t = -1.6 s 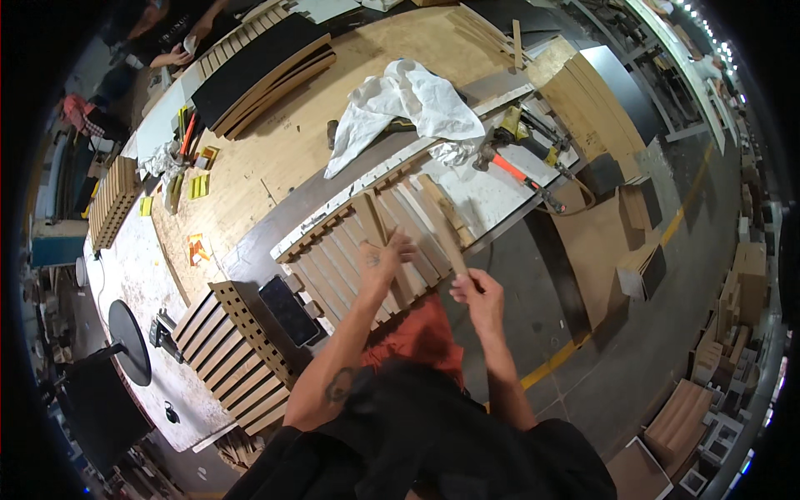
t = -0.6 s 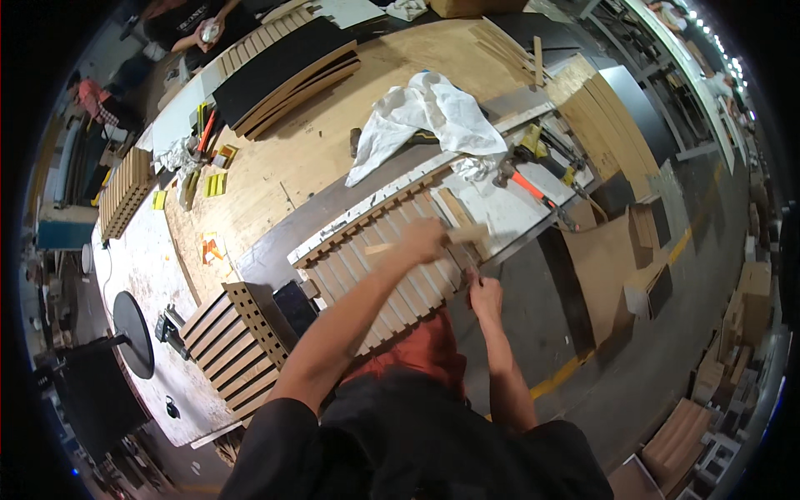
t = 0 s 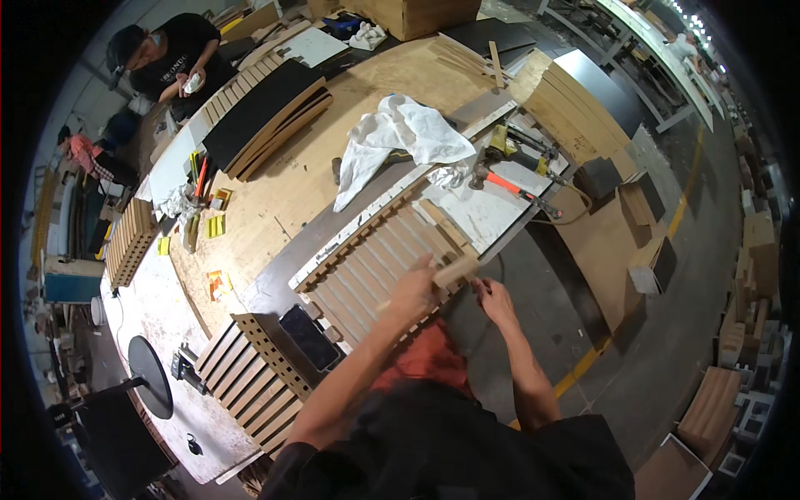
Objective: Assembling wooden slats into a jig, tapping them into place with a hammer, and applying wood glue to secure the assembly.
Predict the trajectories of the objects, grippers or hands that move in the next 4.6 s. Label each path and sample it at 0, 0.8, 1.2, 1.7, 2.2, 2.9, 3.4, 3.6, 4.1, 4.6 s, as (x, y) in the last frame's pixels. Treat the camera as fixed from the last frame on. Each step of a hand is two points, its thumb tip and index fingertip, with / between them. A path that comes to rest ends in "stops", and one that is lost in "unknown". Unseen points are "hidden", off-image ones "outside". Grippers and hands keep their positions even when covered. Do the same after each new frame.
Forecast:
bunch of wooden slats: (429, 284) (428, 259) (422, 238) (335, 222) (328, 225) stops
left hand: (435, 291)/(439, 277) (440, 266)/(435, 255) (430, 239)/(430, 235) (362, 207)/(349, 208) (436, 326)/(452, 323) (432, 309)/(419, 290) (407, 335)/(397, 313) (397, 345)/(387, 322) (368, 378)/(366, 353) (346, 382)/(350, 369)
right hand: (473, 281)/(479, 290) (470, 264)/(481, 274) (476, 261)/(478, 282) (544, 363)/(539, 378) (434, 216)/(438, 212) (366, 200)/(350, 193) (366, 195)/(351, 191) (366, 193)/(351, 189) (376, 194)/(359, 189) (401, 193)/(392, 175)

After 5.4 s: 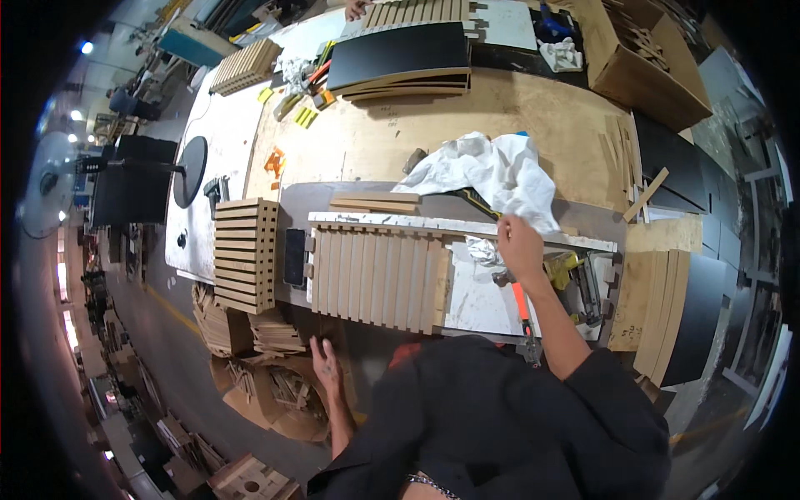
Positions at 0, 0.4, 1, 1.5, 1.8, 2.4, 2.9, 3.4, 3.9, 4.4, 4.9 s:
white glue piping bag: (482, 252) (485, 251) (336, 331) (196, 379) (202, 377) (327, 316) (329, 259) (332, 239) (327, 238) (325, 238) (321, 258)
left hand: (328, 339)/(316, 335) (350, 341)/(348, 334) (289, 308)/(301, 296) (201, 373)/(187, 361) (202, 373)/(189, 368) (278, 328)/(283, 338) (324, 316)/(328, 320) (309, 312)/(316, 324) (305, 308)/(312, 319) (299, 310)/(304, 319) (296, 305)/(298, 310)
right hand: (498, 229)/(504, 226) (491, 262)/(500, 243) (362, 335)/(357, 309) (202, 381)/(200, 371) (209, 377)/(205, 367) (344, 323)/(337, 299) (335, 253)/(339, 242) (336, 230)/(342, 230) (330, 227)/(340, 230) (330, 228)/(335, 233) (329, 250)/(330, 256)

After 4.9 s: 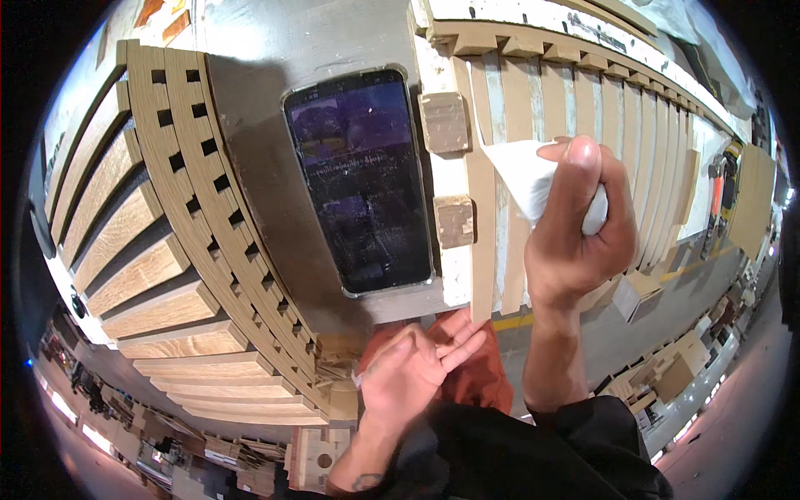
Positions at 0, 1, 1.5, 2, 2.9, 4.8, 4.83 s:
white glue piping bag: (542, 181) (549, 323) (570, 98) (568, 223) (595, 236) (604, 117) (602, 115)
left hand: (403, 337)/(434, 354) (404, 343)/(431, 361) (412, 364)/(443, 364) (411, 365)/(439, 361) (412, 365)/(443, 366) (441, 331)/(450, 331) (442, 331)/(451, 330)
right hand: (572, 143)/(556, 162) (567, 293)/(560, 291) (591, 64)/(575, 84) (592, 195)/(578, 211) (621, 220)/(598, 223) (605, 88)/(595, 80) (603, 87)/(593, 80)

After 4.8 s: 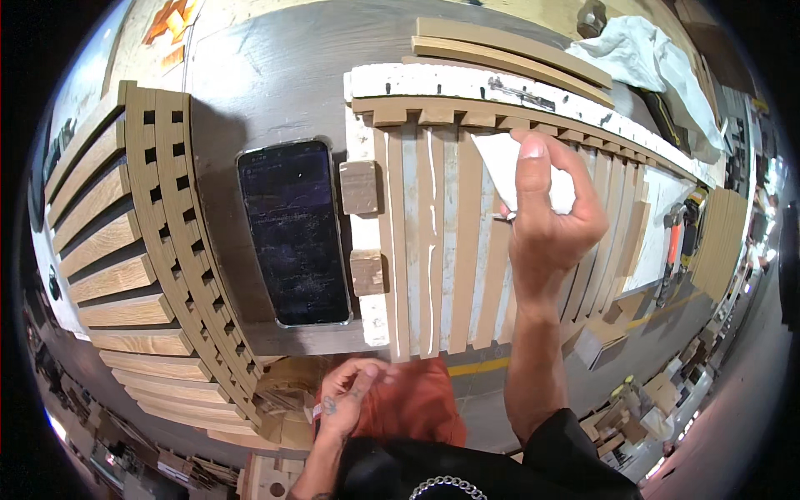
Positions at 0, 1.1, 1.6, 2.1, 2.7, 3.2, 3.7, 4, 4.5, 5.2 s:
white glue piping bag: (520, 175) (501, 292) (489, 364) (553, 197) (542, 209) (519, 324) (533, 346) (576, 191) (566, 195) (540, 330)
left hand: (375, 368)/(385, 369) (386, 376)/(396, 376) (394, 381)/(403, 378) (386, 376)/(396, 376) (387, 377)/(397, 375) (394, 379)/(401, 381) (399, 382)/(407, 380) (399, 380)/(406, 378) (398, 379)/(406, 377) (408, 382)/(415, 380)
right hand: (522, 148)/(517, 140) (502, 270)/(509, 266) (484, 351)/(490, 343) (572, 171)/(558, 167) (550, 187)/(548, 185) (521, 306)/(527, 305) (538, 331)/(539, 326) (590, 168)/(575, 168) (580, 169)/(567, 174) (548, 308)/(545, 312)

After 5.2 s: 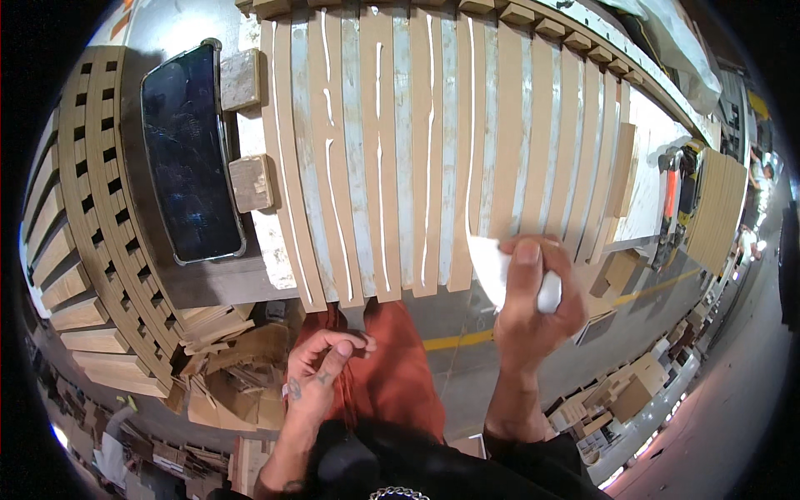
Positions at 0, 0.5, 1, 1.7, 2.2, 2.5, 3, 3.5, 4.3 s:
white glue piping bag: (508, 274) (535, 285) (553, 65) (551, 172) (531, 295) (531, 300) (582, 80) (578, 150) (556, 299)
left hand: (347, 346)/(359, 345) (350, 347)/(361, 346) (346, 342)/(359, 341) (358, 342)/(368, 346) (367, 347)/(379, 348) (369, 344)/(381, 346) (362, 338)/(370, 341) (366, 338)/(373, 342) (379, 340)/(384, 346)
right hand: (517, 244)/(513, 250) (560, 257)/(539, 259) (577, 34)/(553, 48) (575, 142)/(556, 154) (550, 267)/(535, 277) (549, 276)/(535, 278) (601, 52)/(581, 66) (599, 124)/(581, 135) (576, 277)/(560, 282)

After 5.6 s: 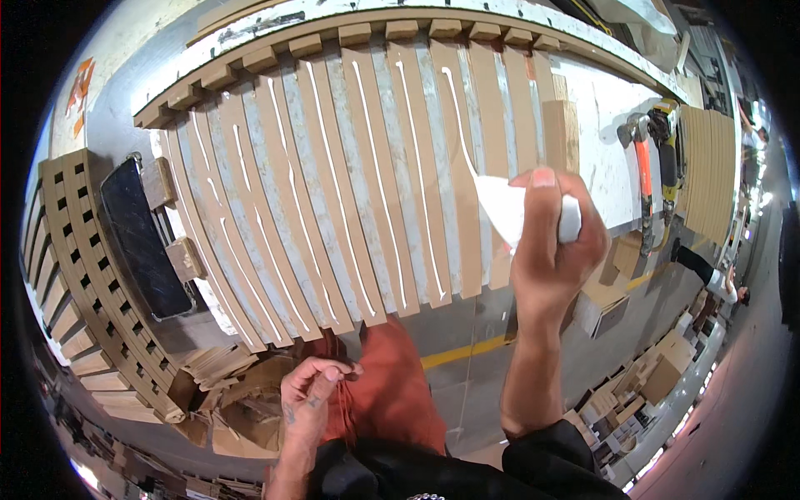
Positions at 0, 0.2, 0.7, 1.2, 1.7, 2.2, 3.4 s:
white glue piping bag: (520, 210) (515, 278) (524, 302) (526, 86) (534, 120) (535, 263) (552, 80)
left hand: (334, 371)/(344, 370) (338, 375)/(348, 375) (343, 376)/(353, 375) (347, 371)/(356, 370) (348, 370)/(359, 370) (358, 378)/(366, 377) (358, 365)/(367, 366)
right hand: (538, 174)/(522, 191) (533, 243)/(519, 257) (540, 268)/(525, 280) (544, 48)/(526, 69) (554, 82)/(535, 105) (556, 232)/(538, 245) (568, 43)/(552, 62)

